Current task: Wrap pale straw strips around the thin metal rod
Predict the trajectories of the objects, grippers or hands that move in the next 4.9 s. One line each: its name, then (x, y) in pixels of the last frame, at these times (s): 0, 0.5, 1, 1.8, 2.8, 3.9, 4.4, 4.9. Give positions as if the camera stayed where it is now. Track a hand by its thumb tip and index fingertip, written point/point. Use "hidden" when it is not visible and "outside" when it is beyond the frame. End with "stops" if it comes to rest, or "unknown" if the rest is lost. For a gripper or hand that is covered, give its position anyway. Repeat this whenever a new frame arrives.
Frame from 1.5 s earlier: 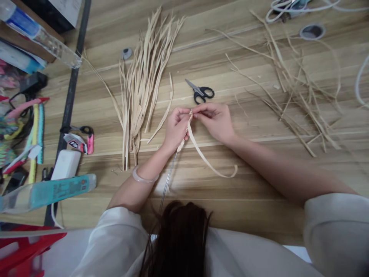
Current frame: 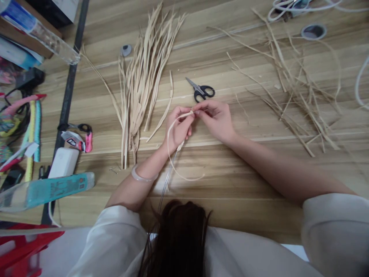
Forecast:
long pale straw strip: (170, 156) (190, 161) (193, 168) (167, 160) (234, 127) (243, 116) (243, 119) (245, 120)
left hand: (196, 112)/(191, 114) (195, 121)/(191, 118) (197, 119)/(192, 117) (194, 113)/(191, 113) (192, 111)/(191, 112) stops
right hand: (196, 111)/(193, 111) (184, 135)/(180, 126) (190, 135)/(182, 136) (194, 116)/(190, 115) (192, 114)/(193, 114) (191, 113)/(193, 114) (191, 114)/(196, 115) (191, 113)/(197, 115)

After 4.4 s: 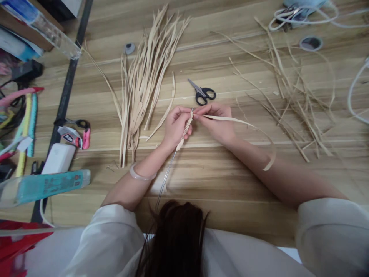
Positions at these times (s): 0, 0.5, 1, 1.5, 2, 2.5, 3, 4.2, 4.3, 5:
long pale straw strip: (243, 122) (245, 123) (244, 124) (245, 137) (238, 98) (237, 104) (234, 105) (232, 108) stops
right hand: (192, 115)/(197, 116) (193, 113)/(198, 116) (193, 115)/(199, 117) (195, 115)/(197, 117) (200, 112)/(197, 115) stops

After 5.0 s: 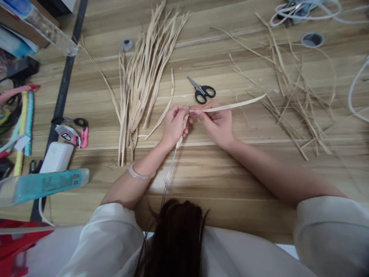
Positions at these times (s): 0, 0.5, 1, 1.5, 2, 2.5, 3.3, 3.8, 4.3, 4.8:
long pale straw strip: (232, 106) (235, 103) (238, 100) (237, 98) (234, 97) (239, 96) (232, 96) (233, 94) (237, 95) (237, 94)
left hand: (188, 104)/(189, 113) (192, 109)/(190, 115) (192, 111)/(189, 113) (193, 111)/(187, 114) (193, 110)/(191, 111) (194, 112)/(191, 112) (191, 109)/(190, 113) (194, 110)/(190, 114) stops

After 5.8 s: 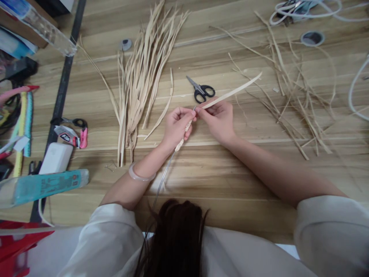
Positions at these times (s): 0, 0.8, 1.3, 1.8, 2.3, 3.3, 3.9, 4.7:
long pale straw strip: (231, 94) (226, 95) (230, 101) (229, 101) (230, 100) (229, 102) stops

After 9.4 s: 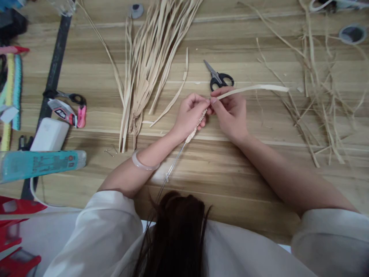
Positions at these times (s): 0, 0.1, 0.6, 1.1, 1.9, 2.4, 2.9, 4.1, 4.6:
right hand: (211, 98)/(212, 97) (211, 97)/(212, 98) (211, 97)/(211, 98) (212, 99)/(210, 98) (212, 99)/(211, 98) (212, 98)/(211, 98) (212, 98)/(211, 99) (212, 98)/(210, 98) (230, 84)/(216, 97)

